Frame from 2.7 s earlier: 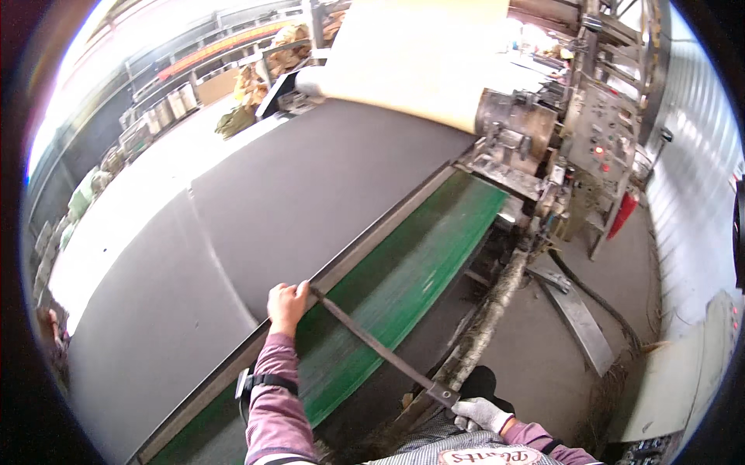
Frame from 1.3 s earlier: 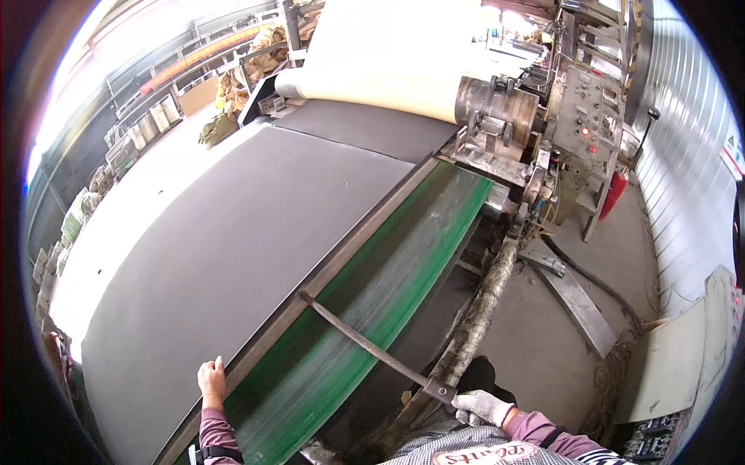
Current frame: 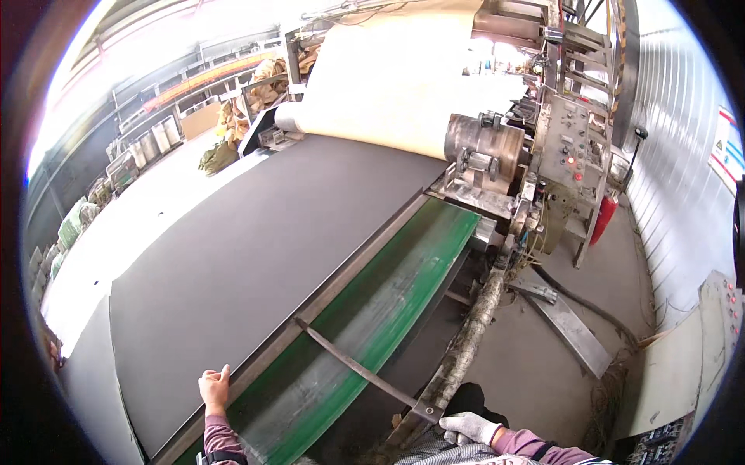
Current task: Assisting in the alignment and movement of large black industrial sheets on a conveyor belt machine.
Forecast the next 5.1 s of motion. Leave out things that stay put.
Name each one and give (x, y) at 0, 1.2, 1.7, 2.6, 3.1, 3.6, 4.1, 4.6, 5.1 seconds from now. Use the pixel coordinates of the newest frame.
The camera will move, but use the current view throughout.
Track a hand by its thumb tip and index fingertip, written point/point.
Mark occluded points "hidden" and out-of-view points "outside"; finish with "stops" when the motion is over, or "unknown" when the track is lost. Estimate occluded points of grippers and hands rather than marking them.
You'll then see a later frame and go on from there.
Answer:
large black sheet: (256, 244) (302, 223) (325, 200) (325, 200) hidden hidden hidden hidden hidden
large black sheet: (91, 389) (91, 389) (178, 323) (243, 267) (264, 251) (265, 247) (280, 239) (305, 229) (318, 207)
large black sheet: hidden hidden hidden hidden hidden (108, 369) (108, 369) (108, 369) (168, 330)
left hand: (226, 370)/(223, 380) (300, 305)/(289, 312) (219, 370)/(201, 370) (223, 371)/(222, 383) (308, 297)/(292, 311) (201, 380)/(202, 394) (259, 339)/(256, 352) (259, 341)/(254, 348) (214, 370)/(197, 369)

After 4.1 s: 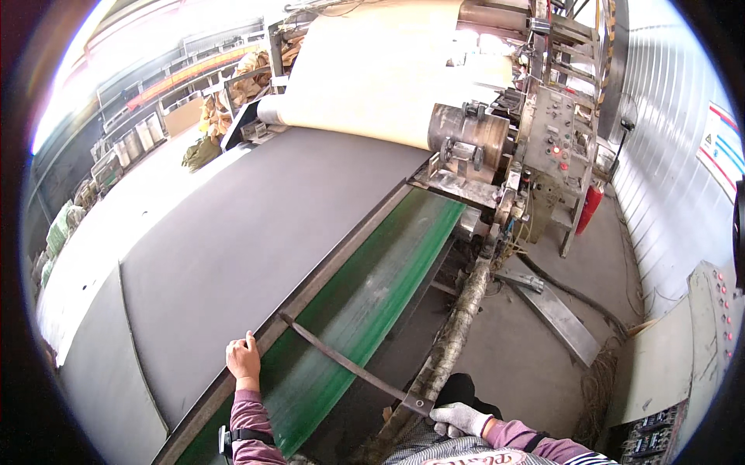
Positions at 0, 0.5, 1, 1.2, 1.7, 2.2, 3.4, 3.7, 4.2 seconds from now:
large black sheet: (262, 232) (287, 222) (301, 199) (301, 199) (301, 199) (301, 199) hidden hidden hidden
large black sheet: (102, 372) (102, 372) (153, 331) (165, 321) (185, 294) (217, 263) (243, 255) (255, 245) (261, 240)
left hand: (245, 336)/(243, 349) (246, 338)/(241, 345) (202, 370)/(186, 369) (198, 381)/(182, 381) (210, 363)/(198, 362) (190, 391)/(186, 398) (209, 377)/(211, 389) (246, 339)/(241, 352) (225, 369)/(221, 360)

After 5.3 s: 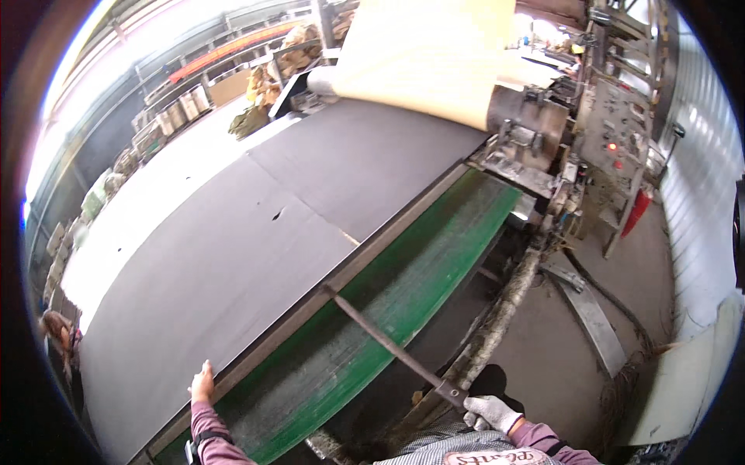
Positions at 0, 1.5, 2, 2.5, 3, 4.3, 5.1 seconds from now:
large black sheet: (198, 285) (285, 220) (312, 194) (317, 189) (324, 195) (371, 143) hidden
large black sheet: hidden (83, 350) (83, 350) (83, 350) (83, 350) (185, 308) (292, 204)
left hand: (211, 366)/(209, 362) (318, 275)/(304, 286) (231, 345)/(230, 349) (274, 302)/(269, 306) (276, 308)/(264, 315) (249, 332)/(248, 341) (271, 317)/(261, 330)
right hand: (468, 403)/(466, 412) (463, 403)/(461, 411) (462, 403)/(460, 415) (449, 410)/(451, 421) (461, 406)/(459, 416) (470, 403)/(469, 412) (458, 406)/(457, 416)

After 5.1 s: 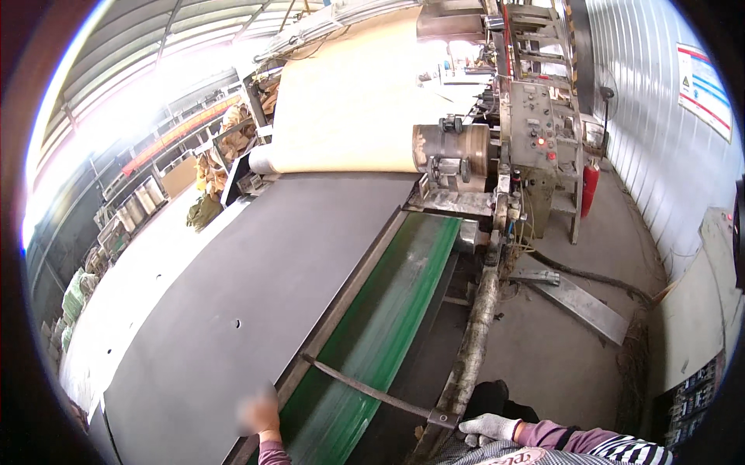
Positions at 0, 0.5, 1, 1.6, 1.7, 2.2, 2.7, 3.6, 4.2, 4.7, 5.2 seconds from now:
large black sheet: (250, 291) (252, 292) (280, 300) (276, 277) (282, 279) (290, 264) (290, 264) (290, 264) hidden hidden hidden
large black sheet: hidden hidden hidden hidden hidden hidden (198, 372) (245, 313) (259, 293) (258, 287) (264, 286)
left hand: (264, 393)/(259, 407) (272, 378)/(270, 372) (256, 399)/(245, 400) (261, 396)/(256, 405) (273, 378)/(266, 390) (288, 350)/(274, 346) (238, 417)/(224, 420) (259, 400)/(258, 414) (278, 347)/(279, 352) (264, 394)/(261, 402) (254, 398)/(249, 393)

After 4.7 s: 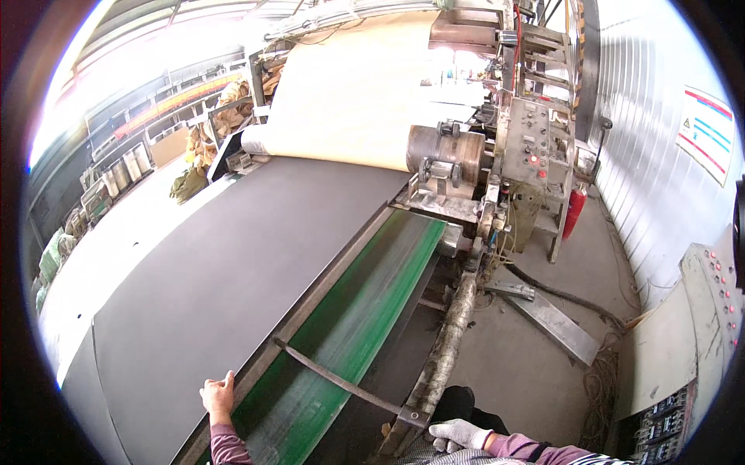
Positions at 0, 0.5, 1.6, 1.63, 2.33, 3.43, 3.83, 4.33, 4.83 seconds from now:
large black sheet: (239, 262) (244, 263) (284, 226) (284, 226) (284, 226) hidden hidden hidden hidden
large black sheet: (87, 401) (87, 401) (150, 355) (154, 352) (206, 299) (229, 278) (226, 279) (252, 262) (267, 248)
left hand: (231, 375)/(227, 384) (220, 380)/(215, 373) (209, 383)/(198, 384) (202, 395)/(189, 397) (189, 397)/(189, 403) (238, 363)/(235, 358) (235, 373)/(230, 379) (209, 390)/(205, 388) (236, 363)/(229, 364)

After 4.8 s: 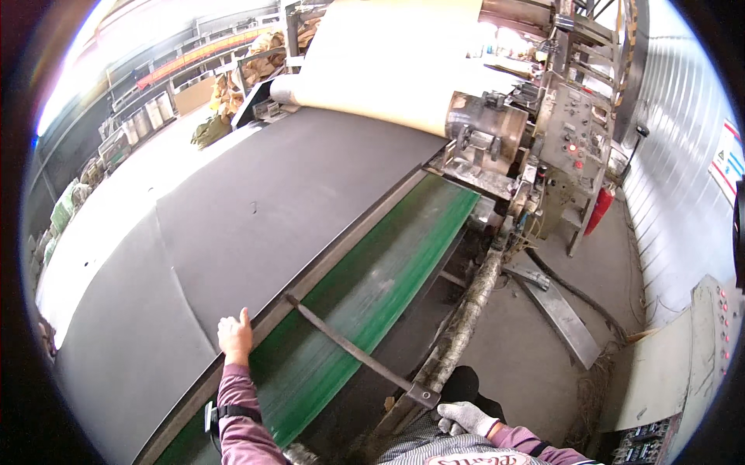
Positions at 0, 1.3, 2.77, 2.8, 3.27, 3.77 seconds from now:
large black sheet: (291, 198) (352, 143) hidden hidden hidden hidden
large black sheet: (128, 331) (198, 260) (265, 209) (266, 209) (269, 214) (284, 201)
left hand: (242, 317)/(235, 317) (172, 378)/(171, 383) (213, 340)/(209, 351) (219, 334)/(213, 346) (191, 349)/(190, 335) (243, 321)/(235, 329)
right hand: (441, 408)/(440, 420) (443, 408)/(440, 418) outside outside outside (515, 442)/(497, 438)

